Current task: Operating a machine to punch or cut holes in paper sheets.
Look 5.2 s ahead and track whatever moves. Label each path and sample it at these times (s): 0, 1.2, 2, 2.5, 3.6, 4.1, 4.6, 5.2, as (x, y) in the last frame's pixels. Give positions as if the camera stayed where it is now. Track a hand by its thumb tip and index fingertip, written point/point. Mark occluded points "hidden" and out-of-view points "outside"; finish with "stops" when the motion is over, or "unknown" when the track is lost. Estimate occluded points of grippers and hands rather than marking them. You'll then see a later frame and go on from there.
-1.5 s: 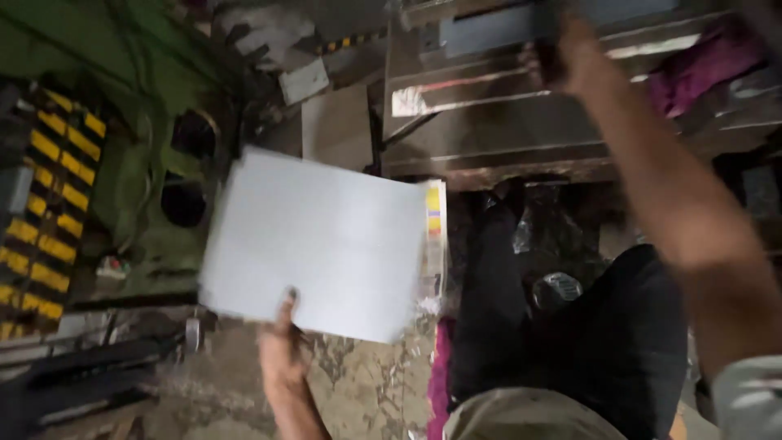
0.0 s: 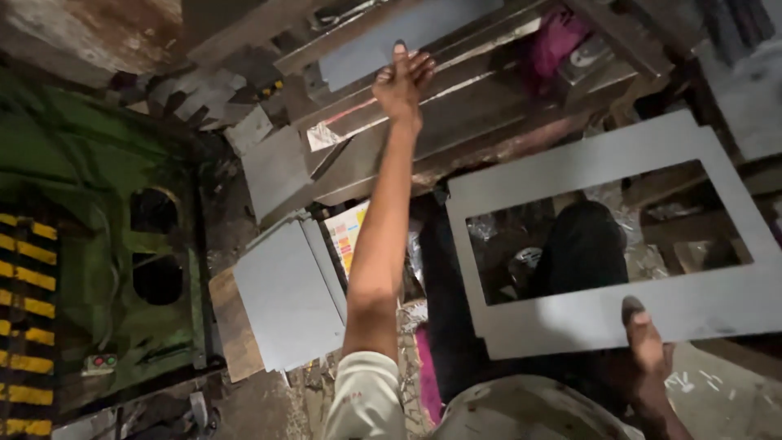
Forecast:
grey sheet: (397, 31) hidden hidden (439, 49) (619, 227) (758, 237) hidden hidden
grey sheet: (287, 299) (287, 299) (238, 303) (387, 269) (403, 41) stops
left hand: (400, 54)/(410, 64) (359, 246)/(353, 242) (248, 333)/(251, 330) (354, 320)/(354, 302) (401, 51)/(410, 61) (470, 125)/(474, 122) (485, 248)/(488, 240) (318, 246)/(291, 259)
right hand: (603, 366)/(606, 353) (579, 291)/(559, 292) (476, 125)/(481, 129) (440, 62)/(448, 67) (633, 327)/(656, 315) (768, 350)/(771, 334) unknown

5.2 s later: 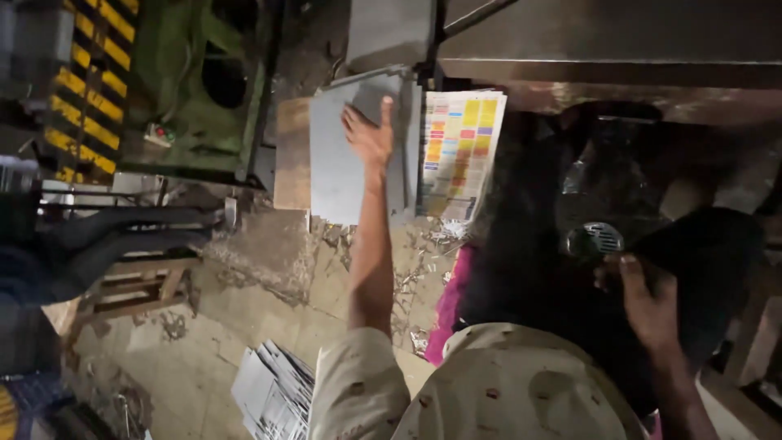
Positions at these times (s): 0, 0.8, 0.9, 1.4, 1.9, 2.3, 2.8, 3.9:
grey sheet: outside outside outside outside outside (763, 81) outside outside
grey sheet: (357, 149) (329, 104) (393, 141) (483, 153) (487, 173) (500, 104) outside outside
left hand: (401, 109)/(366, 110) (299, 173)/(305, 167) (350, 190)/(345, 178) (446, 192)/(443, 179) (452, 220)/(457, 200) (488, 168)/(493, 151) outside (593, 195)/(598, 189)
right hand: (628, 256)/(608, 262) outside outside outside outside (666, 196)/(718, 174) (718, 334)/(730, 323) outside

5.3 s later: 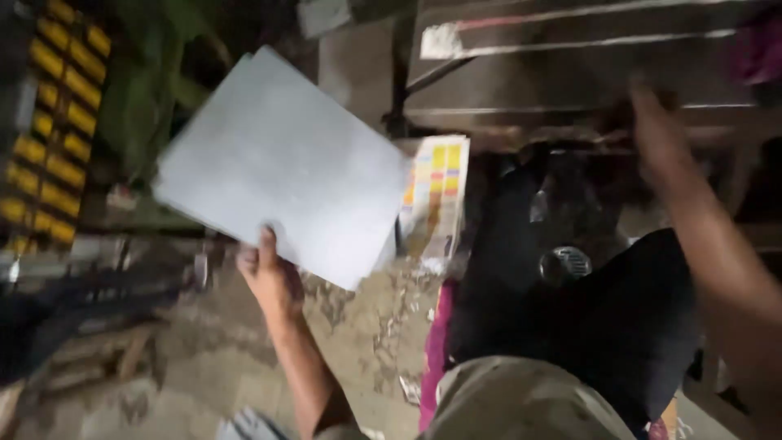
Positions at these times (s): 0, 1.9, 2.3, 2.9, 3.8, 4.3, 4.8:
grey sheet: (287, 169) outside outside outside outside (644, 35) (745, 231)
grey sheet: hidden (402, 201) (402, 201) (339, 194) (352, 189) (482, 185) outside
left hand: (281, 226)/(288, 224) (620, 64)/(626, 67) (556, 217)/(561, 214) (378, 165)/(331, 161) (305, 245)/(299, 233) (439, 242)/(444, 214) (560, 39)/(562, 46)
right hand: (638, 77)/(633, 82) outside/(781, 389) outside (640, 274)/(622, 284) outside/(609, 16) (609, 138)/(633, 110) (698, 348)/(734, 344)

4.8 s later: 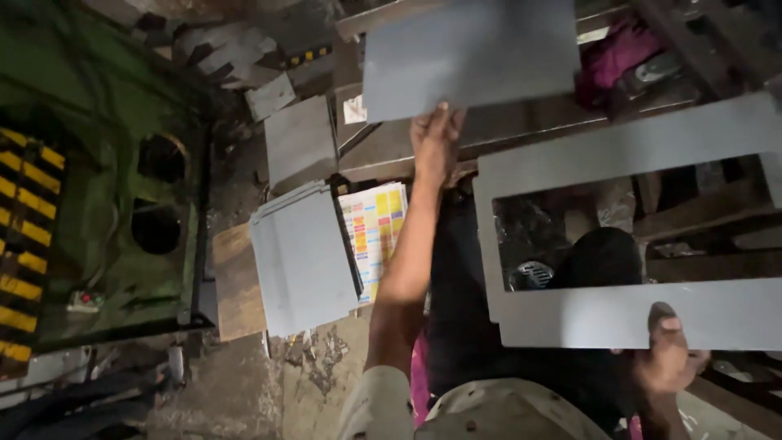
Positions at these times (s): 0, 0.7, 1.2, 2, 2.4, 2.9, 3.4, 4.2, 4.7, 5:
grey sheet: (641, 226) (669, 270) hidden hidden hidden hidden hidden hidden hidden hidden
grey sheet: (470, 55) (482, 22) (482, 22) (482, 22) (482, 22) (505, 82) (652, 231) outside hidden hidden
grey sheet: (303, 263) (303, 263) (303, 263) (337, 275) (250, 263) (408, 228) (475, 46) (472, 26) stops
left hand: (441, 104)/(445, 108) (485, 76)/(485, 69) (481, 236)/(486, 231) (385, 262)/(340, 253) (244, 316)/(248, 309) (393, 282)/(393, 269) (460, 89)/(459, 116) (531, 187)/(534, 189) (412, 260)/(412, 251) (342, 240)/(295, 244)
right hand: (642, 340)/(667, 329) (663, 350)/(684, 342) unknown

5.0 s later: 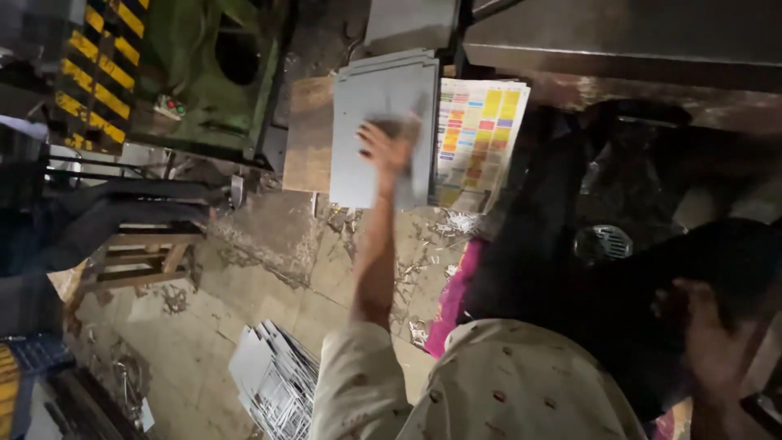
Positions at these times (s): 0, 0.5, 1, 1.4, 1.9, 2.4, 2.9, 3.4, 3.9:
grey sheet: (381, 137) (381, 150) (369, 144) (406, 155) (468, 163) (542, 116) outside outside outside
left hand: (418, 130)/(369, 118) (427, 173)/(395, 143) (412, 125)/(361, 120) (428, 182)/(420, 152) (413, 204)/(415, 194) (501, 190)/(507, 168) outside outside (623, 199)/(629, 197)
right hand: (707, 295)/(682, 289) (631, 199)/(633, 193) (603, 214)/(598, 211) (595, 217)/(586, 220) outside (686, 182)/(734, 153) (727, 355)/(762, 359) outside unknown

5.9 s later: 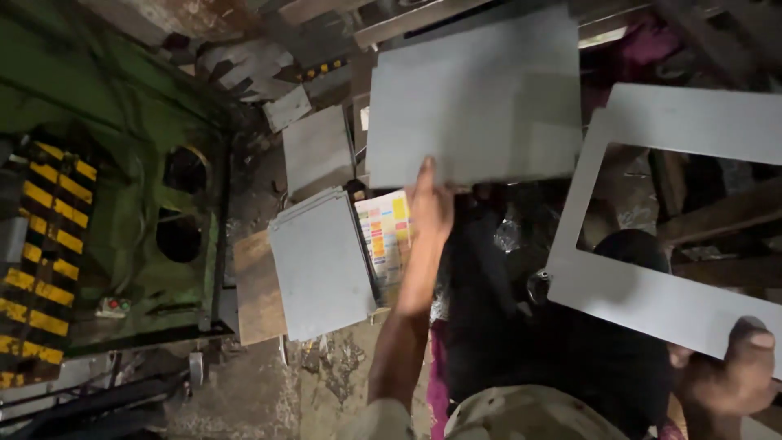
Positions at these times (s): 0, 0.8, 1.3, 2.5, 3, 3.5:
grey sheet: (474, 104) (494, 20) (494, 20) (464, 42) (607, 180) (677, 250)
grey sheet: (321, 269) (321, 269) (321, 269) (270, 277) (409, 193) (489, 41)
left hand: (435, 172)/(426, 154) (480, 58)/(490, 60) (517, 234)/(522, 230) (257, 317)/(262, 332) (398, 249)/(392, 244) (476, 68)/(474, 76)

